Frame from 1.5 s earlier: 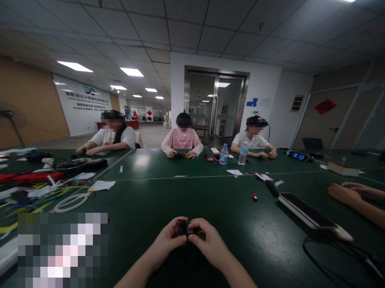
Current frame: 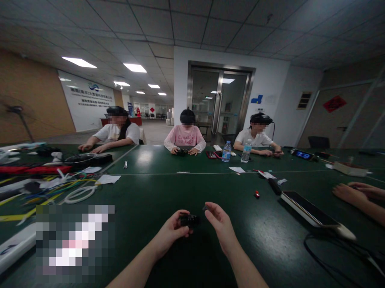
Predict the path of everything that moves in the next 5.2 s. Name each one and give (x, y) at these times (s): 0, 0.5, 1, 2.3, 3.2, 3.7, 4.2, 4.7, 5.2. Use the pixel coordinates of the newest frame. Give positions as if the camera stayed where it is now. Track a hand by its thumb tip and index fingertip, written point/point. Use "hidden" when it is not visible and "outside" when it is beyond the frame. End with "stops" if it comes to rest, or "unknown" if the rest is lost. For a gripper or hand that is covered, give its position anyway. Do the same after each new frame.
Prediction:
right hand: (205, 211)/(205, 204) (207, 210)/(207, 203) (204, 212)/(204, 206) (196, 229)/(192, 225) (194, 233)/(188, 222) (196, 227)/(189, 223) (196, 229)/(188, 221) (196, 230)/(191, 214) (196, 228)/(191, 215)

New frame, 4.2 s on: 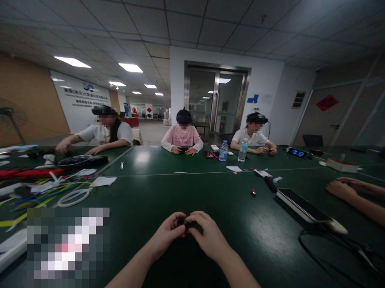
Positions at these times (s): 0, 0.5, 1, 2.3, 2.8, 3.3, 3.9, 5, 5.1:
right hand: (193, 229)/(185, 221) (193, 230)/(188, 214) (193, 228)/(188, 215) (193, 227)/(188, 214) (193, 227)/(186, 219) stops

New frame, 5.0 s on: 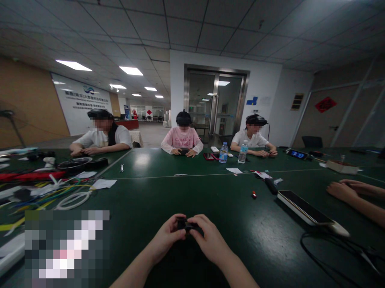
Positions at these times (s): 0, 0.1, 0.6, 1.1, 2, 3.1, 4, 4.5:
right hand: (193, 232)/(187, 224) (193, 232)/(187, 222) (193, 231)/(185, 226) (193, 231)/(189, 215) (192, 228)/(187, 225) (192, 229)/(189, 226) (193, 230)/(188, 223) (193, 229)/(187, 219)

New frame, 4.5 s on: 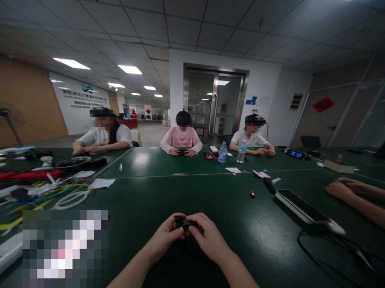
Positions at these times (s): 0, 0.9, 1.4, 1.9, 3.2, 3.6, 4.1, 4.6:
right hand: (192, 228)/(186, 218) (189, 234)/(186, 227) (190, 233)/(186, 226) (197, 217)/(196, 211) (190, 229)/(186, 221) (190, 232)/(185, 223) (191, 232)/(188, 215) (189, 230)/(187, 215)

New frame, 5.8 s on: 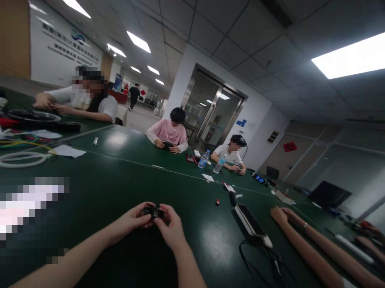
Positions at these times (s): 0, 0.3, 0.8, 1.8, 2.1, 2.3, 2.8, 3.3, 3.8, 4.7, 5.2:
right hand: (155, 222)/(158, 205) (155, 221)/(159, 206) (154, 222)/(156, 207) (154, 221)/(154, 207) (154, 223)/(155, 207) (154, 222)/(153, 211) (153, 223)/(152, 215) (154, 223)/(152, 216) (156, 220)/(155, 214) (170, 209)/(170, 202) (172, 208)/(171, 203)

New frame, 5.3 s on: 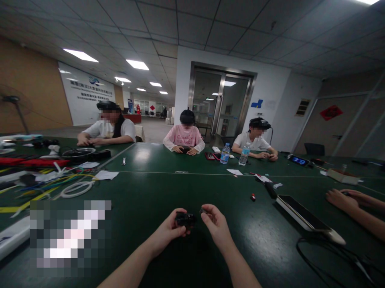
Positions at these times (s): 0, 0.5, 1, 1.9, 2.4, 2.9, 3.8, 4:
tiny dark device insert: (201, 211) (192, 218) hidden hidden hidden hidden hidden hidden
right hand: (202, 213)/(200, 208) (192, 223)/(191, 217) (189, 230)/(185, 221) (190, 227)/(185, 220) stops

